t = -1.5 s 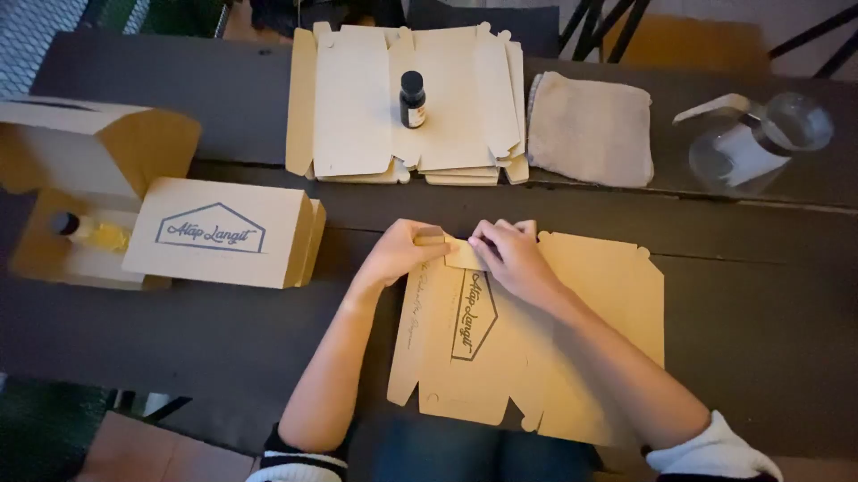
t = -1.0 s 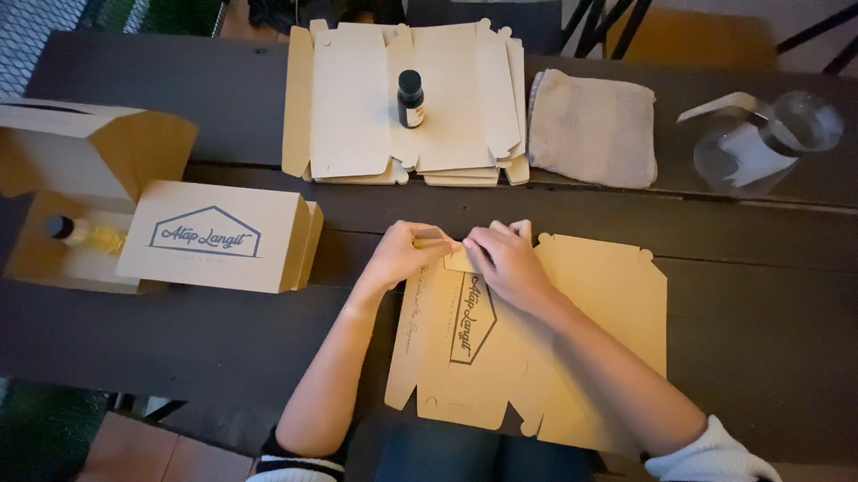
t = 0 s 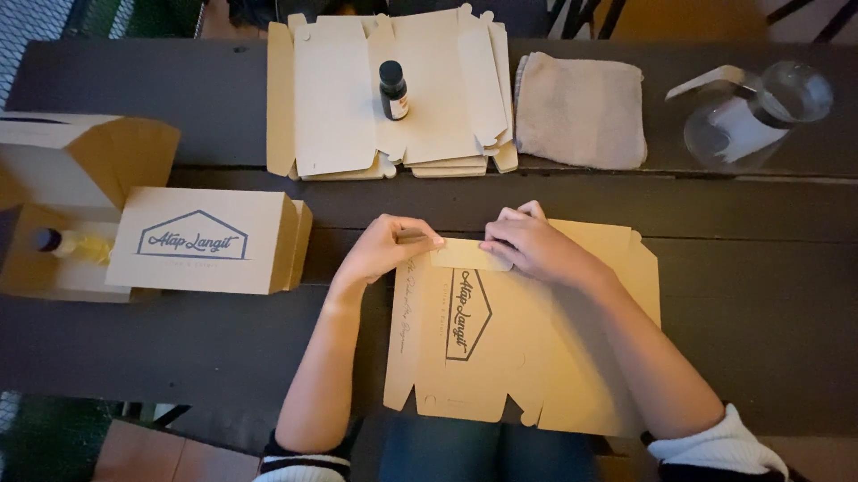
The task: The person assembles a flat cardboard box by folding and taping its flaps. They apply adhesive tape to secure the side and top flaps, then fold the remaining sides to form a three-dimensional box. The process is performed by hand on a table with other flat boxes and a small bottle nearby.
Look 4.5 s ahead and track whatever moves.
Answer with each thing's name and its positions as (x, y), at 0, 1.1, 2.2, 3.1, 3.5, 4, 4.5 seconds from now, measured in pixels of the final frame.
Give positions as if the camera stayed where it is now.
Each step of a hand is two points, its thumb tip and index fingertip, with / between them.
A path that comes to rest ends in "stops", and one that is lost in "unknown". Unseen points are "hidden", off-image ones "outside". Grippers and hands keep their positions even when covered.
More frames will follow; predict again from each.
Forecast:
flat cardboard box blank with printed logo: (523, 324) (513, 319) (506, 319) (503, 324) stops
left hand: (436, 242)/(444, 244) (425, 261)/(428, 226) (492, 242)/(486, 237) (483, 242)/(481, 236) (482, 248)/(481, 248) (484, 258)/(477, 252) (479, 262)/(476, 253)
right hand: (488, 246)/(499, 251) (511, 247)/(511, 211) (499, 250)/(499, 221) (507, 248)/(496, 230) (505, 258)/(503, 255) (496, 279)/(504, 274) (502, 272)/(508, 272)

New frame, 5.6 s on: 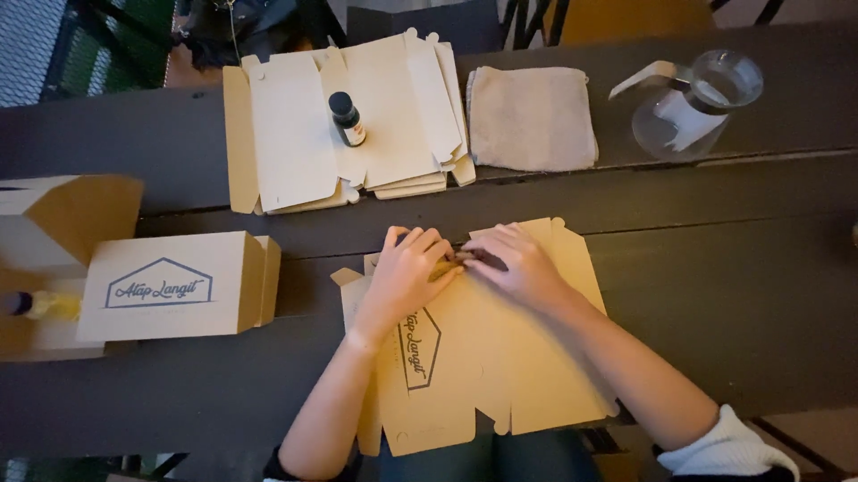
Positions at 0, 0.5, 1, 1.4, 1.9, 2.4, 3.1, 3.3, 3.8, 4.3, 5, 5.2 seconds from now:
flat cardboard box blank with printed logo: (476, 337) (476, 337) (467, 336) (448, 339) (442, 339) (442, 342) (442, 340) (442, 342) (445, 340) (441, 337) stops
left hand: (453, 272)/(448, 261) (456, 263)/(446, 257) (450, 261)/(440, 256) (451, 287)/(442, 250) (499, 325)/(470, 284) (499, 326)/(460, 285) (511, 330)/(469, 274) (509, 329)/(472, 276) (506, 326)/(484, 274) (528, 316)/(498, 277) (545, 305)/(523, 272) (547, 301)/(521, 268)
right hand: (467, 260)/(466, 249) (488, 257)/(488, 221) (516, 259)/(515, 225) (499, 261)/(496, 235) (491, 271)/(473, 268) (493, 316)/(460, 284) (502, 321)/(469, 287) (518, 322)/(482, 285) (525, 301)/(496, 275) (537, 267)/(526, 232) (542, 268)/(531, 228) (540, 266)/(531, 220)

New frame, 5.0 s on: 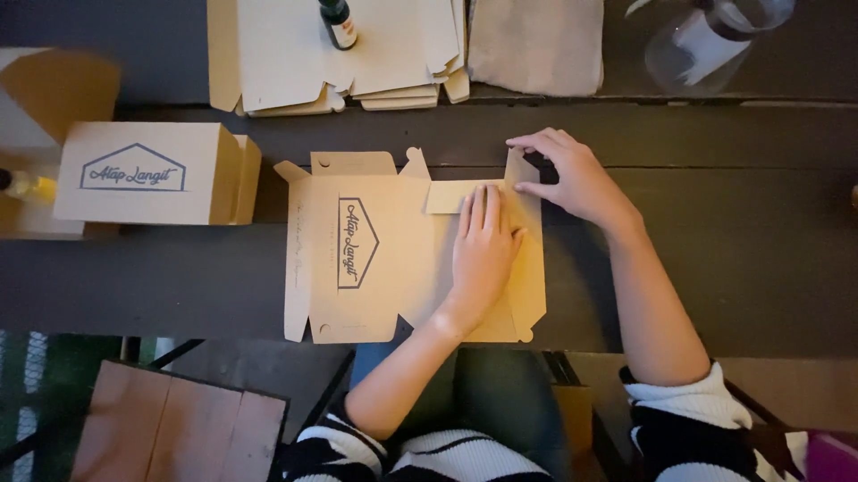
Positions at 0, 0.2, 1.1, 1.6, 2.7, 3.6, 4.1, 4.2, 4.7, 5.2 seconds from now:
flat cardboard box blank with printed logo: (416, 249) (417, 249) (416, 251) (417, 251) (416, 251) (418, 252) (416, 257) (413, 256) (438, 238) (443, 111)
left hand: (522, 233)/(503, 197) (523, 228)/(502, 192) (525, 230)/(506, 184) (525, 231)/(511, 182) (522, 231)/(524, 193) (522, 232)/(523, 194) (493, 206)/(516, 176) (488, 194)/(503, 178) (500, 143)/(498, 127) (270, 80)/(249, 92)
right hand: (521, 191)/(514, 147) (520, 189)/(516, 139) (524, 175)/(520, 149) (528, 188)/(533, 190) (527, 180)/(534, 165) (536, 174)/(536, 165) (537, 188)/(537, 169) (536, 197)/(535, 169) (572, 129)/(551, 129) (663, 115)/(593, 132)

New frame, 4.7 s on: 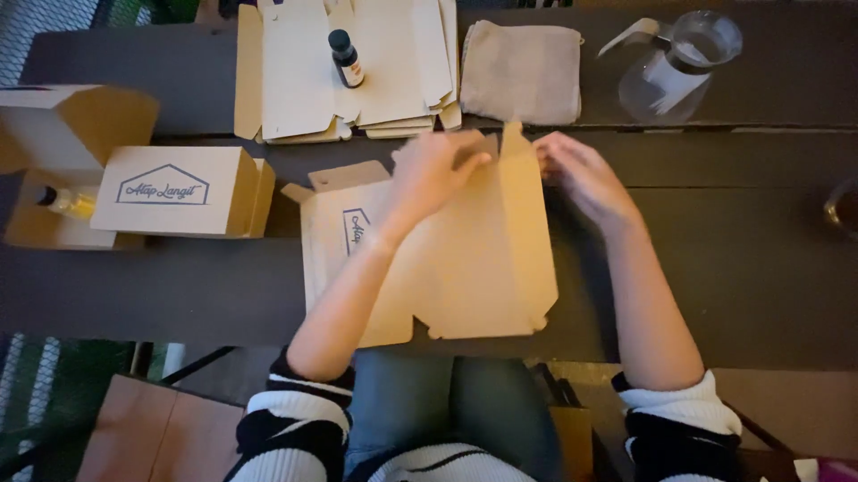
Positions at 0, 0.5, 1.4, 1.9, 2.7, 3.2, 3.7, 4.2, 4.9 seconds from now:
flat cardboard box blank with printed logo: (429, 244) (434, 132) (469, 238) (463, 234) (464, 245) (462, 241) (464, 243) (469, 240) (471, 243)
left hand: (482, 158)/(482, 145) (285, 103)/(268, 117) (327, 253)/(328, 236) (383, 177)/(382, 149) (374, 186)/(377, 176) (360, 176)/(381, 168) (375, 183)/(380, 165) stops
right hand: (547, 146)/(530, 147) (629, 134)/(572, 153) (573, 229)/(567, 199) (551, 212)/(569, 164) (403, 199)/(395, 162) (388, 201)/(369, 188) (389, 212)/(375, 196) (430, 147)/(426, 106) (425, 147)/(431, 124)

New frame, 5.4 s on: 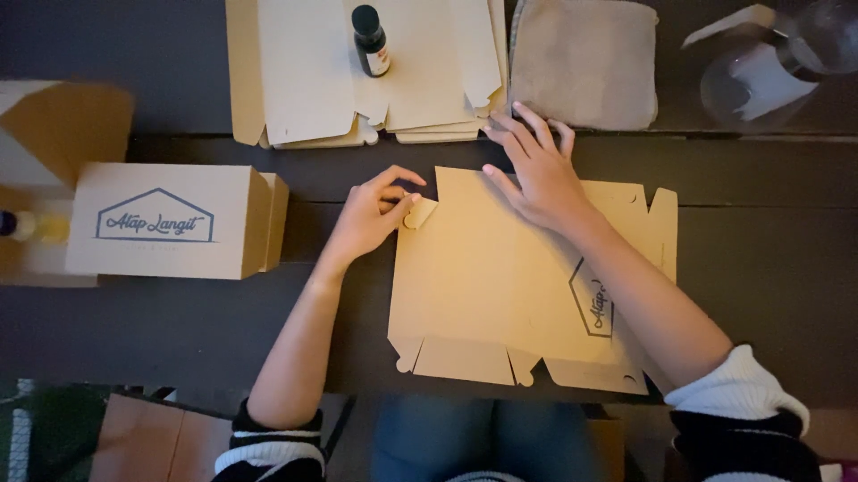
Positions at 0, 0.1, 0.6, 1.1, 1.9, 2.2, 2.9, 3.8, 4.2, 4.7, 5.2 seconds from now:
left hand: (412, 199)/(419, 182) (412, 198)/(420, 181) (412, 197)/(417, 179) (410, 200)/(418, 179) (405, 196)/(421, 197) (411, 197)/(419, 187) (404, 211)/(419, 188) (433, 237)/(434, 220) (434, 239)/(434, 221) stops
right hand: (483, 165)/(486, 135) (484, 166)/(486, 135) (483, 166)/(486, 140) (486, 163)/(492, 144) (466, 206)/(456, 177) (477, 198)/(474, 169) (488, 226)/(473, 228) (473, 260)/(463, 249) (462, 272)/(461, 247) (480, 260)/(488, 246) (516, 247)/(514, 246)

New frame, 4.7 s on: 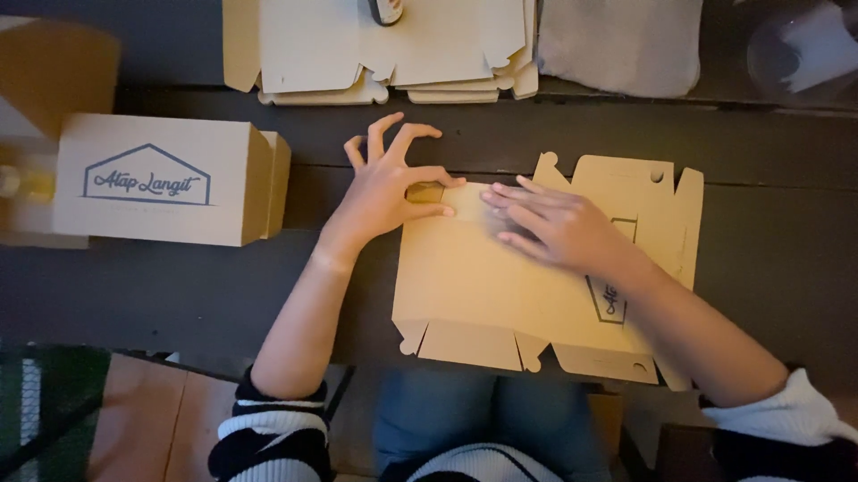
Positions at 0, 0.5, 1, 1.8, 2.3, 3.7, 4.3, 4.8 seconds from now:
flat cardboard box blank with printed logo: (546, 272) (549, 269) (550, 268) (548, 261) (519, 251) stops
left hand: (451, 211)/(449, 192) (451, 212)/(450, 187) (447, 219)/(453, 185) (461, 167)/(440, 172) (430, 151)/(415, 154) (504, 217)/(498, 209) (501, 215)/(502, 202) (504, 214)/(504, 203)
right hand: (496, 234)/(504, 220) (535, 222)/(533, 221) (528, 226)/(525, 215) (538, 177)/(554, 134) (533, 192)/(541, 164) (529, 206)/(529, 202) (517, 205)/(513, 193) (535, 195)/(536, 190)

